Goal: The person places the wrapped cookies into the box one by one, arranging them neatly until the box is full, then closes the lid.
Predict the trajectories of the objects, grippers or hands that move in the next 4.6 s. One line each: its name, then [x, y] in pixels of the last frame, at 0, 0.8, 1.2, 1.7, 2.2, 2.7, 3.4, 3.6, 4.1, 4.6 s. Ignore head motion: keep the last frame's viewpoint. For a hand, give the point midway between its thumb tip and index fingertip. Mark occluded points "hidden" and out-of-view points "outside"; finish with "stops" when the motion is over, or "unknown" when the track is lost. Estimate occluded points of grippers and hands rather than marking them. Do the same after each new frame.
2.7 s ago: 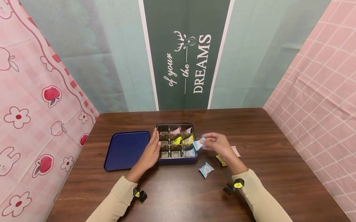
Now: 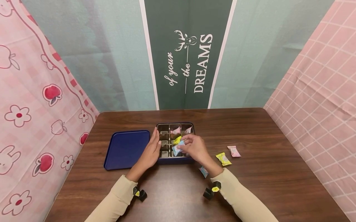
right hand: [182, 145] [181, 146] [181, 147] [188, 144] [194, 144] [200, 146] [206, 154] [206, 156] [208, 161] [208, 164]

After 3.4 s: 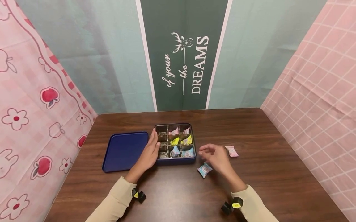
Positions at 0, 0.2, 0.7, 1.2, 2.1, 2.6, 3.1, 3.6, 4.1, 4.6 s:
light blue wrapped cookie: [205, 170] [205, 170] [205, 170] [204, 171] [205, 169] [205, 167] [203, 165] [201, 161] [194, 156] [186, 153]
right hand: [204, 154] [204, 156] [206, 161] [206, 165] [209, 169] [211, 165] [210, 162] [209, 160] [202, 154] [194, 150]

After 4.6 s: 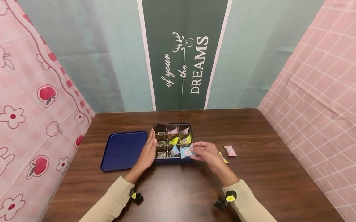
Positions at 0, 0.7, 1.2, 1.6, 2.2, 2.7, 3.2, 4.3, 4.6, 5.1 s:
light blue wrapped cookie: [187, 152] [179, 148] [174, 146] [171, 147] [168, 148] [164, 149] [162, 151] stops
right hand: [194, 150] [187, 146] [182, 145] [178, 146] [173, 148] [170, 149] [168, 149] [180, 148] [184, 147] [191, 149]

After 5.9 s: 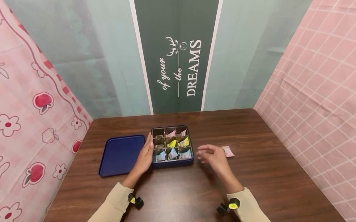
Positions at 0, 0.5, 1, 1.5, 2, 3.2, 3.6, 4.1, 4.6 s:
yellow wrapped cookie: [217, 159] [217, 159] [217, 159] [217, 159] [218, 159] [218, 155] [215, 157] [210, 152] [205, 149]
right hand: [203, 152] [216, 155] [225, 157] [225, 159] [224, 163] [225, 157] [222, 157] [218, 153] [212, 149]

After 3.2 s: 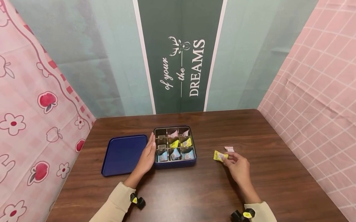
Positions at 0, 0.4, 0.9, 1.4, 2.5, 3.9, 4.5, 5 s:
yellow wrapped cookie: [221, 157] [218, 158] [212, 154] [207, 150] [202, 146] [186, 141] [179, 140] [175, 140]
right hand: [228, 158] [225, 158] [221, 154] [215, 150] [210, 145] [195, 138] [187, 138] [183, 138]

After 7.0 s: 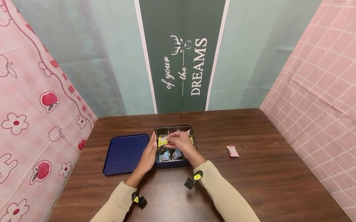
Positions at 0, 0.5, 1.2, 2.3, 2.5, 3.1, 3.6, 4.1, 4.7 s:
right hand: [169, 138] [167, 139] [167, 140] [177, 139] [180, 139] [189, 139] [196, 138] [216, 135] [235, 138]

